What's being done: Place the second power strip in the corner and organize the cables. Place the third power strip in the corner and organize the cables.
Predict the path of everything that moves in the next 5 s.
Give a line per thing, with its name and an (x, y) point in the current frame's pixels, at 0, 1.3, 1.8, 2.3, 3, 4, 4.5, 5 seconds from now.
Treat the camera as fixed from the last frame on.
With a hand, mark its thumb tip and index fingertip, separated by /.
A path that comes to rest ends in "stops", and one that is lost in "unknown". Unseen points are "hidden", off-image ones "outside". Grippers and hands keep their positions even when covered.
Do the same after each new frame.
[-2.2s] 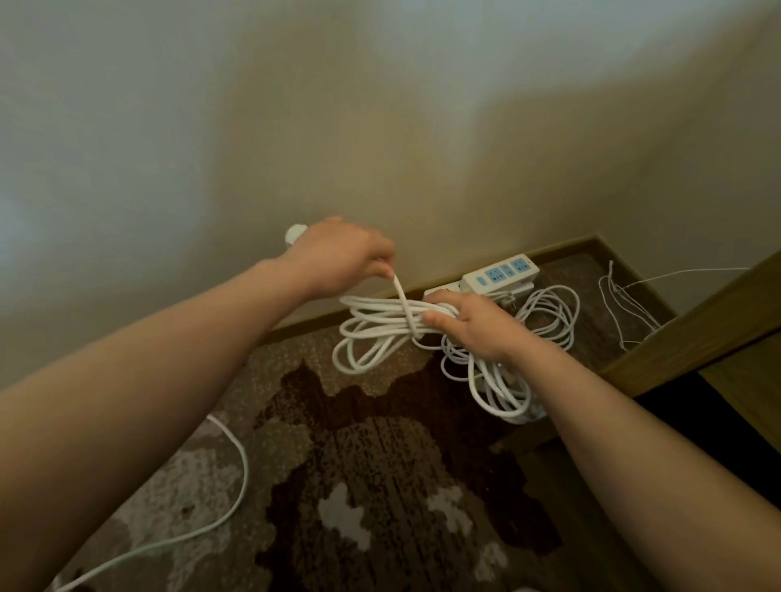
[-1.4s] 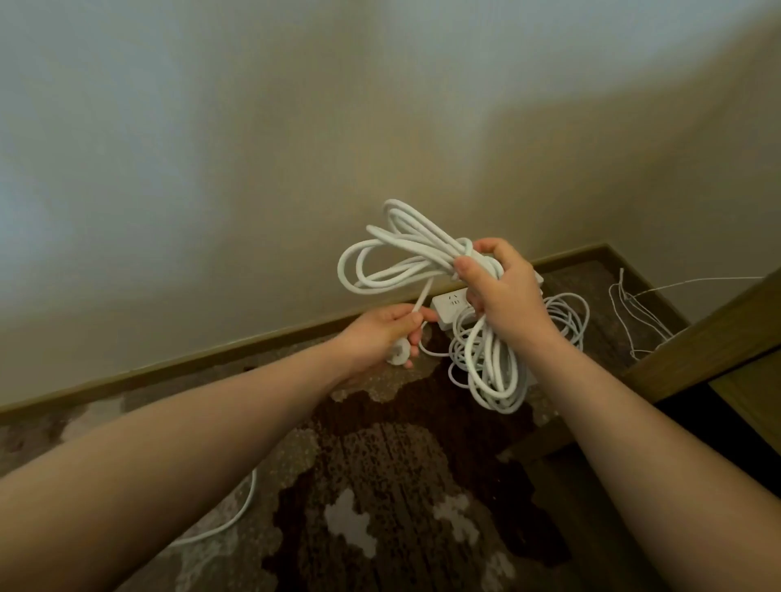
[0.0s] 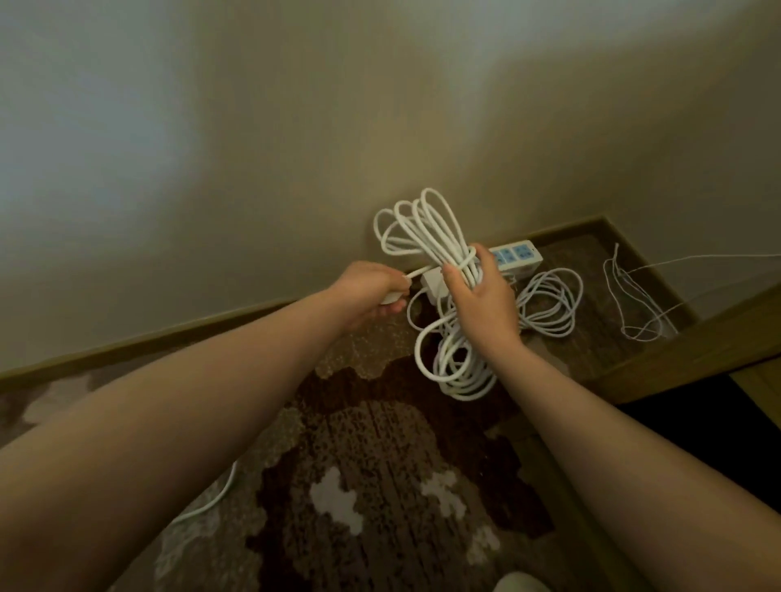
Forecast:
bundled white power strip cord: (454, 281) (496, 293) (522, 336) (523, 348) (518, 343) (432, 364) stops
white power strip cord with grey plug: (220, 497) (220, 497) (220, 497) (220, 497) (220, 497) (220, 497) (220, 497) outside
left hand: (410, 284)/(411, 285) (475, 334)/(484, 298) (487, 340)/(494, 323) (483, 283)/(495, 262) (474, 285)/(485, 262) (197, 362)/(206, 351) outside outside
right hand: (448, 263)/(466, 244) (521, 289)/(533, 292) (566, 333)/(581, 346) (532, 350)/(577, 351) (507, 335)/(553, 347) (250, 358)/(244, 341) outside (45, 460)/(58, 467)

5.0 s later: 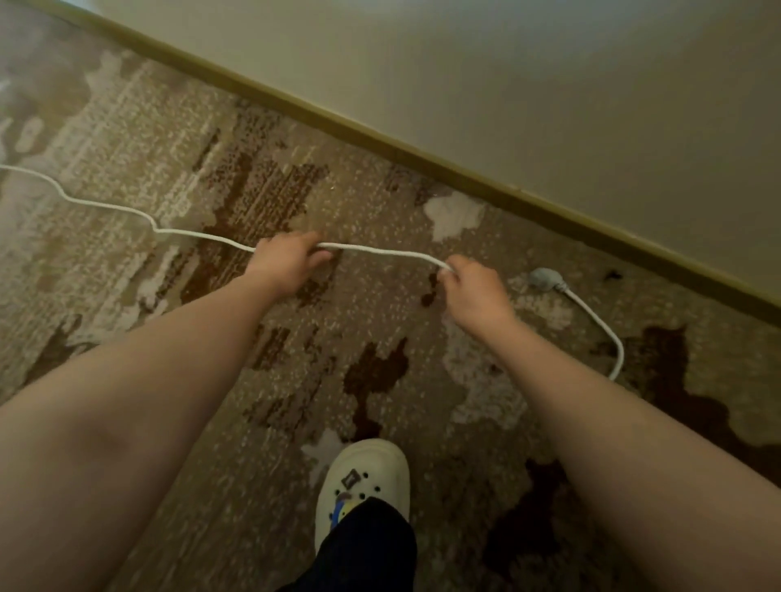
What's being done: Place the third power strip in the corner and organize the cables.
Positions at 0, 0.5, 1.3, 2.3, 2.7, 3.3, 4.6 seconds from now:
white power strip with blue sockets: hidden hidden (330, 226) (300, 205) (262, 188) (274, 197) (536, 260)
white power strip cord with grey plug: (390, 253) (673, 273) (694, 291) (634, 264) (611, 253) (499, 259) (661, 339)
left hand: (324, 250)/(313, 250) (666, 279)/(637, 275) (679, 301)/(659, 300) (488, 241)/(478, 253) (391, 204)/(396, 199) (315, 237)/(320, 196) (549, 288)/(480, 232)
right hand: (445, 266)/(442, 275) (707, 266)/(692, 269) (724, 278)/(698, 284) (678, 264)/(671, 298) (439, 243)/(452, 210) (419, 242)/(427, 247) (598, 342)/(583, 345)

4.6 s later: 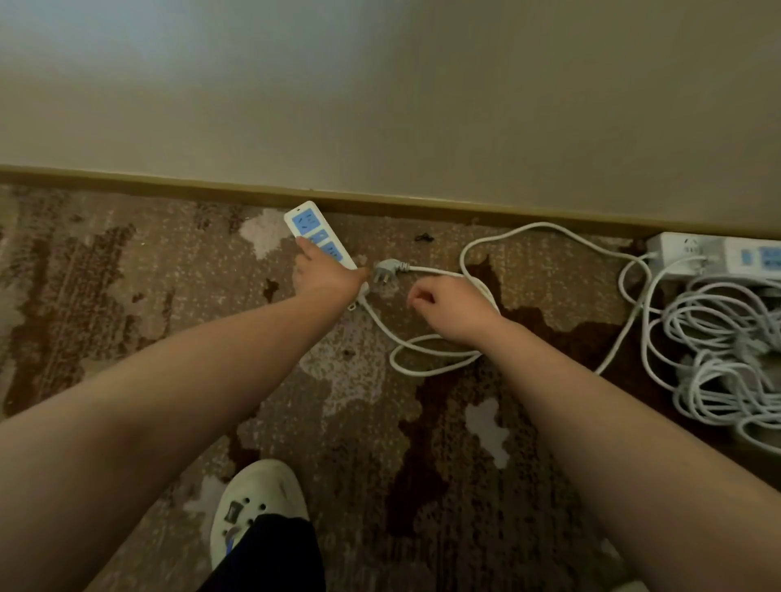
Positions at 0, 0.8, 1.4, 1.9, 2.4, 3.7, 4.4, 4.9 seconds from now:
white power strip with blue sockets: (323, 247) (598, 165) (719, 267) outside outside outside outside outside
white power strip cord with grey plug: (470, 275) (511, 289) (563, 258) (587, 244) (595, 261) (581, 235) (595, 187) (630, 108)
left hand: (370, 265)/(295, 238) (510, 205)/(513, 133) (573, 198)/(575, 211) (703, 148)/(674, 167) (629, 218)/(610, 232) (571, 162)/(549, 171) (640, 108)/(632, 126) (651, 51)/(629, 96)
right hand: (412, 296)/(404, 303) (590, 207)/(602, 139) (670, 298)/(689, 236) outside outside (721, 261)/(760, 232) (691, 155)/(677, 172) (724, 149)/(719, 182)

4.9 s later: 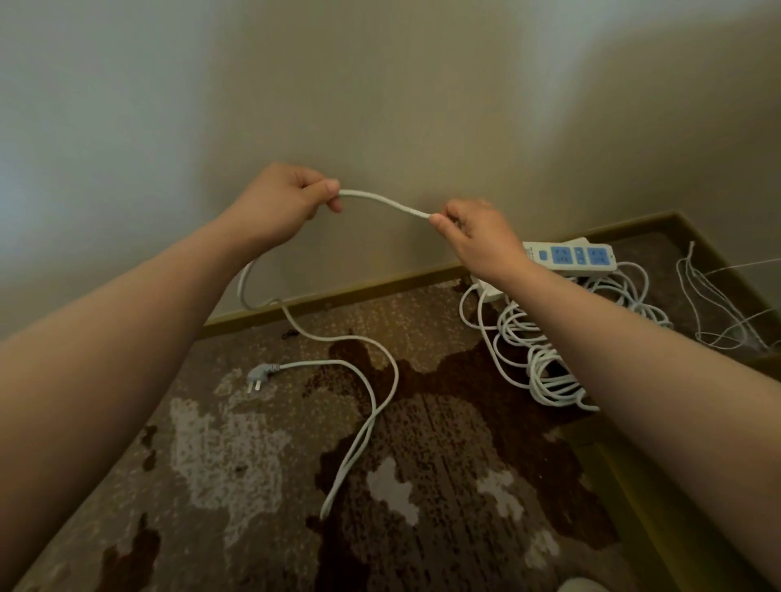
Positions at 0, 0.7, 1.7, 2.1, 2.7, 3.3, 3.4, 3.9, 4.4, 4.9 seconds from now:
white power strip with blue sockets: (565, 256) (566, 251) (539, 271) (543, 269) hidden hidden hidden (607, 295) stops
white power strip cord with grey plug: (381, 201) (417, 192) (498, 231) (513, 231) (520, 230) (523, 250) (523, 255) (524, 257) (494, 247) (486, 248)
left hand: (337, 180)/(343, 206) (366, 232)/(374, 250) (491, 242)/(485, 260) (478, 258)/(474, 253) (480, 266)/(478, 286) (426, 280)/(410, 298) (435, 285)/(418, 302) (371, 278)/(370, 292) (469, 267)/(458, 274) (505, 251)/(489, 264)
right hand: (433, 215)/(446, 235) (466, 170)/(480, 196) (542, 158)/(508, 177) (560, 157)/(530, 173) (550, 187)/(504, 194) (551, 192)/(511, 205) (546, 191)/(506, 205) (561, 189)/(537, 218) (507, 200)/(490, 224) (497, 213)/(483, 242)

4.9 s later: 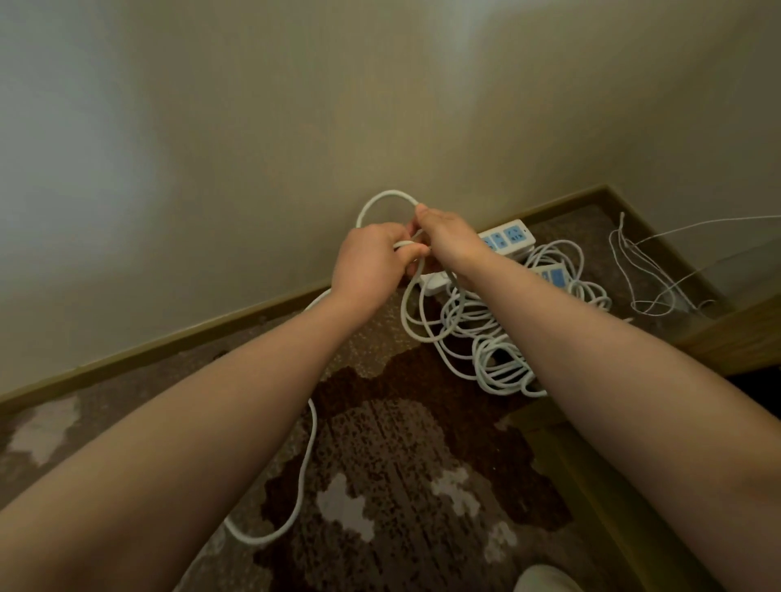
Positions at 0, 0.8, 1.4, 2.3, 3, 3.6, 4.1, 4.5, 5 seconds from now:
white power strip cord with grey plug: (409, 244) (411, 247) (396, 244) (405, 252) (409, 243) (396, 238) (413, 227) (418, 244) (423, 241)
left hand: (427, 246)/(412, 262) (407, 241)/(399, 249) (376, 228)/(370, 236) (377, 223)/(366, 237) (392, 212)/(386, 224) (353, 228)/(368, 248) (271, 274)/(285, 283) (408, 295)/(412, 305) (389, 292)/(398, 296)
right hand: (418, 205)/(407, 238) (420, 219)/(407, 246) (383, 276)/(401, 251) (420, 273)/(423, 275) (413, 256)/(411, 231) (418, 238)/(414, 260) (439, 225)/(430, 242) (426, 230)/(419, 258) (436, 227)/(421, 254)

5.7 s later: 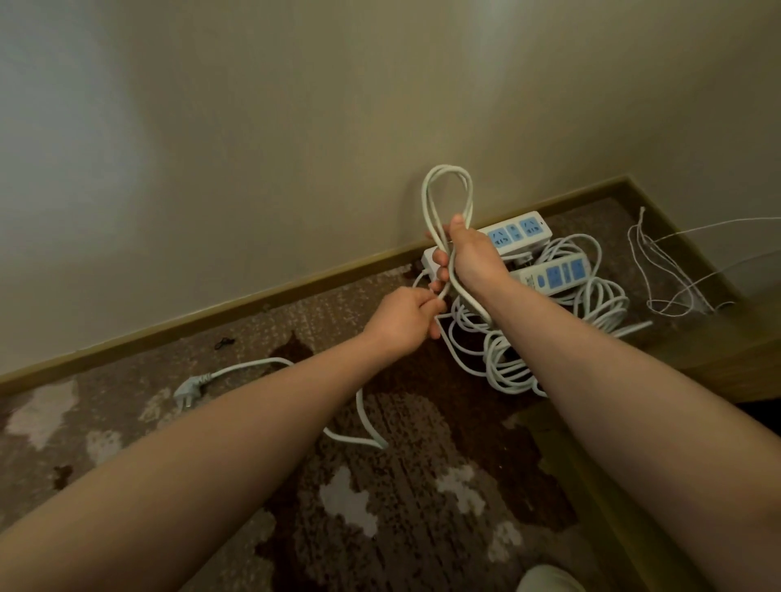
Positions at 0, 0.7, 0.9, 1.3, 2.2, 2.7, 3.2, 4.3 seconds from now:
white power strip cord with grey plug: (447, 232) (448, 232) (447, 233) (457, 226) (453, 229) (426, 244) (418, 241) (441, 220)
left hand: (441, 299)/(442, 323) (349, 301)/(359, 320) (337, 287)/(336, 306) (294, 272)/(296, 287) (304, 318)/(313, 323) (411, 263)/(410, 276) (406, 250)/(373, 265) (268, 260)/(272, 285)
right hand: (455, 216)/(430, 240) (460, 207)/(441, 226) (459, 209)/(442, 228) (472, 200)/(452, 220) (462, 201)/(449, 222) (427, 218)/(414, 248) (425, 220)/(416, 256) (445, 217)/(457, 251)

